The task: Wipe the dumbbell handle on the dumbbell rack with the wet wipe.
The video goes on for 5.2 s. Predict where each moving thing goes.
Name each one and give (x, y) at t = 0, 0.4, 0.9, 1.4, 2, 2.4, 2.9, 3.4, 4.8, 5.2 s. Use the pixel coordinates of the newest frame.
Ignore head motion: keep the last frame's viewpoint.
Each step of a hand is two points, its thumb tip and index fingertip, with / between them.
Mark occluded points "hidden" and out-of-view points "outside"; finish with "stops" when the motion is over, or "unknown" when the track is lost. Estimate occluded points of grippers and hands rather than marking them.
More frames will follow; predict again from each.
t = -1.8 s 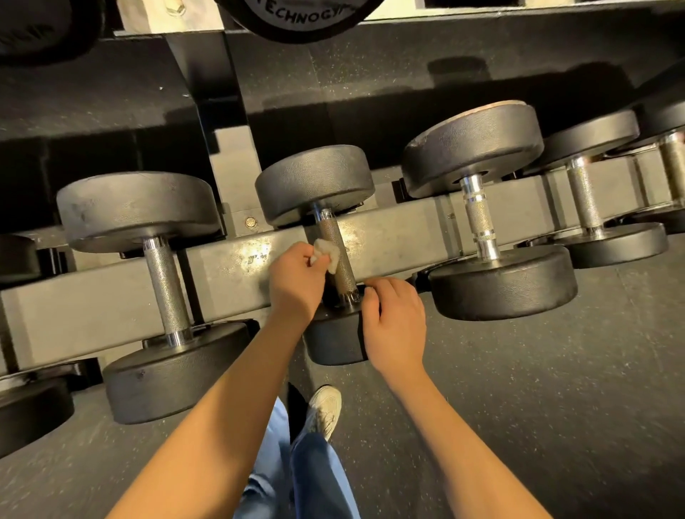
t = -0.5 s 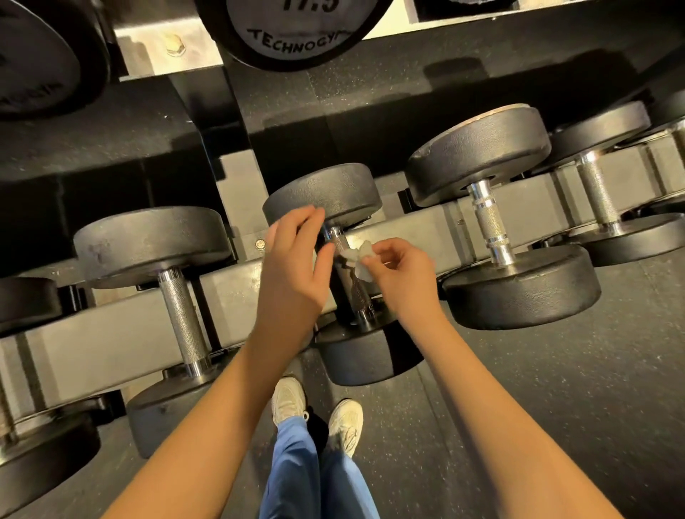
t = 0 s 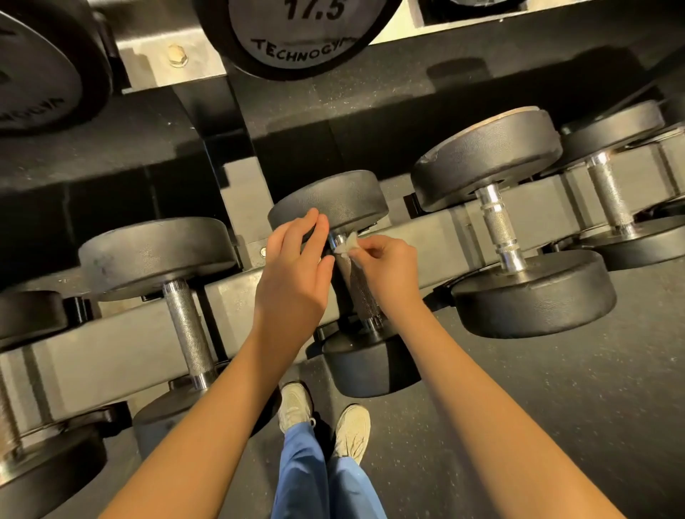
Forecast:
white wet wipe: (347, 246) (350, 268) (361, 306) (480, 232) (493, 202) (498, 228) (499, 222) (508, 258) (500, 222) (498, 217)
left hand: (320, 252)/(316, 215) (322, 251)/(317, 214) (327, 248)/(319, 217) (400, 211)/(406, 184) (485, 182)/(471, 152) (496, 179)/(474, 152) (478, 186)/(470, 150) (476, 191)/(473, 150) (494, 223)/(495, 240) (490, 215)/(490, 237)
right hand: (352, 247)/(355, 241) (352, 261)/(355, 262) (363, 313)/(367, 311) (483, 230)/(482, 225) (506, 195)/(501, 196) (503, 228)/(510, 231) (501, 228)/(514, 230) (513, 261)/(516, 257) (553, 231)/(541, 223) (566, 229)/(544, 229)

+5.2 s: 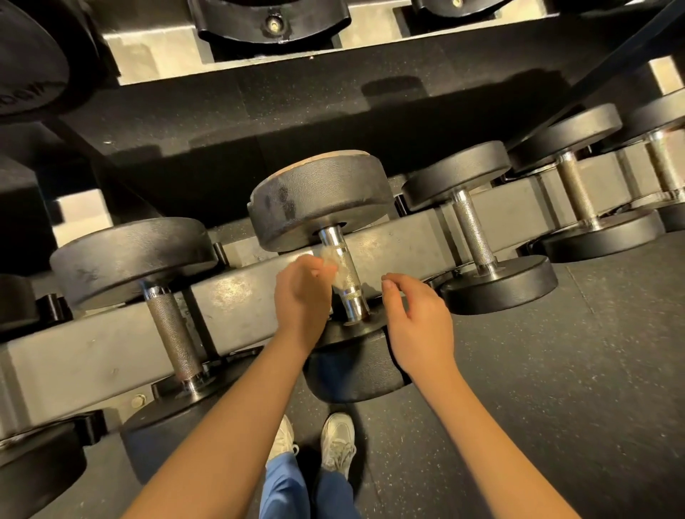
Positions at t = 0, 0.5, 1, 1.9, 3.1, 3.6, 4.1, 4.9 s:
white wet wipe: (334, 263) (339, 281) (385, 287) (465, 216) (464, 229) (475, 250) (481, 260) (487, 226)
left hand: (330, 260)/(320, 287) (342, 281)/(327, 306) (380, 279)/(375, 292) (464, 215)/(463, 226) (462, 223)/(463, 224) (472, 242)/(475, 247) (475, 259)/(482, 264) (463, 194)/(462, 161)
right hand: (388, 281)/(379, 277) (391, 278)/(380, 276) (422, 276)/(410, 268) (495, 291)/(498, 234) (496, 288)/(494, 235) (499, 288)/(494, 237) (494, 290)/(492, 240) (496, 227)/(496, 236)

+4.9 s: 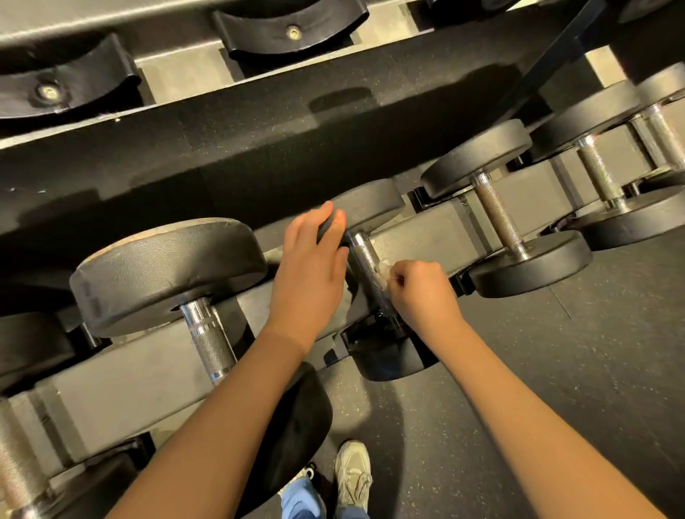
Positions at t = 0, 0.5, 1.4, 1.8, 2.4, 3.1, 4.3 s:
white wet wipe: (385, 273) (367, 246) (380, 279) (368, 241) (369, 252) (429, 249) (490, 185)
left hand: (339, 248)/(335, 209) (341, 247)/(337, 213) (344, 247)/(336, 205) (350, 244)/(335, 204) (352, 242)/(334, 202) (395, 233)/(393, 215) (473, 190)/(471, 152)
right hand: (396, 274)/(395, 285) (375, 245)/(375, 255) (385, 283)/(390, 292) (368, 246)/(374, 238) (370, 255)/(381, 258) (431, 250)/(436, 242) (496, 180)/(495, 181)

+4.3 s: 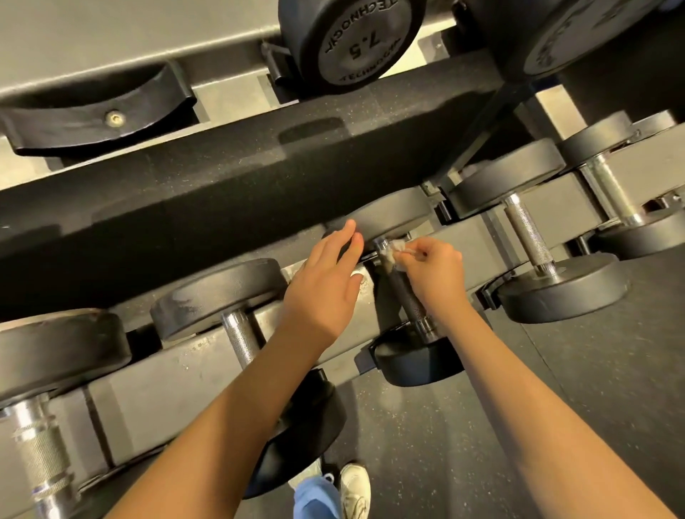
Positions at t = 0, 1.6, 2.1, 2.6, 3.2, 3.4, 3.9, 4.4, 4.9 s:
white wet wipe: (394, 254) (401, 269) (411, 286) (423, 306) (405, 269) (405, 279) (398, 272) (411, 287) (389, 274)
left hand: (358, 268)/(357, 225) (372, 252)/(355, 210) (368, 258)/(357, 218) (371, 259)/(357, 219) (374, 260)/(359, 221) (373, 260)/(358, 221) (372, 261)/(358, 220) (406, 281)/(409, 267) (389, 271)/(384, 265)
right hand: (400, 249)/(399, 250) (408, 273)/(414, 280) (418, 294)/(414, 287) (424, 310)/(429, 308) (406, 270)/(407, 269) (408, 282)/(407, 279) (404, 277)/(402, 267) (423, 284)/(402, 272) (437, 284)/(427, 267)

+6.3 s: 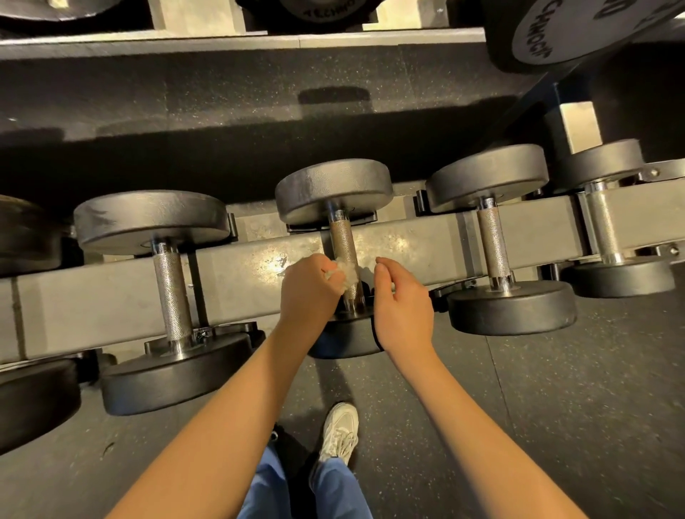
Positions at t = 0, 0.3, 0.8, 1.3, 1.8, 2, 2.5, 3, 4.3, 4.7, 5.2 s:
white wet wipe: (338, 279) (347, 297) (296, 186) outside outside outside outside outside outside outside outside
left hand: (336, 263)/(335, 270) (339, 292)/(335, 298) (280, 175)/(283, 174) outside outside outside outside outside outside outside outside
right hand: (382, 265)/(373, 260) (378, 269)/(367, 269) (384, 161)/(371, 147) outside outside outside outside outside outside outside outside

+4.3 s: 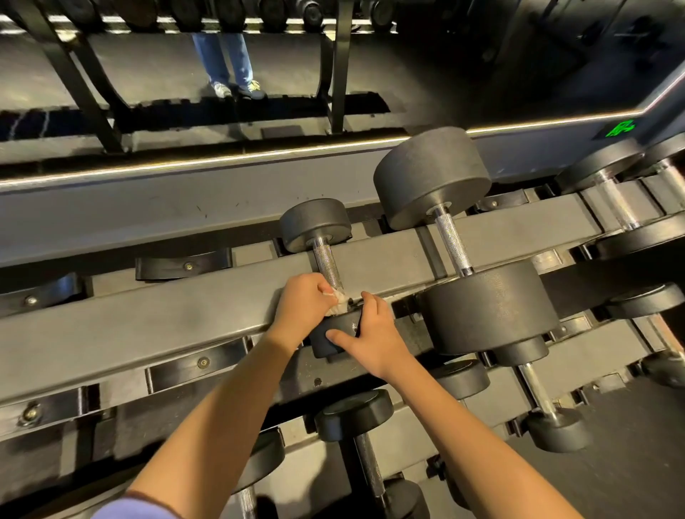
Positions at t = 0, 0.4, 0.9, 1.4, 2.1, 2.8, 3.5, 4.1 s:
white wet wipe: (336, 302) (334, 286) (335, 270) (327, 259) (322, 244) (328, 276) (340, 297) (447, 229)
left hand: (333, 296)/(332, 295) (325, 281)/(327, 278) (307, 237)/(298, 211) (300, 237)/(299, 223) (301, 240)/(297, 223) (302, 238)/(299, 223) (311, 240)/(299, 218) (401, 213)/(396, 180)
right hand: (326, 330)/(363, 289) (334, 319)/(359, 290) (336, 265)/(338, 267) (328, 255)/(329, 254) (320, 236)/(323, 246) (330, 274)/(331, 271) (342, 294)/(344, 298) (450, 223)/(447, 226)

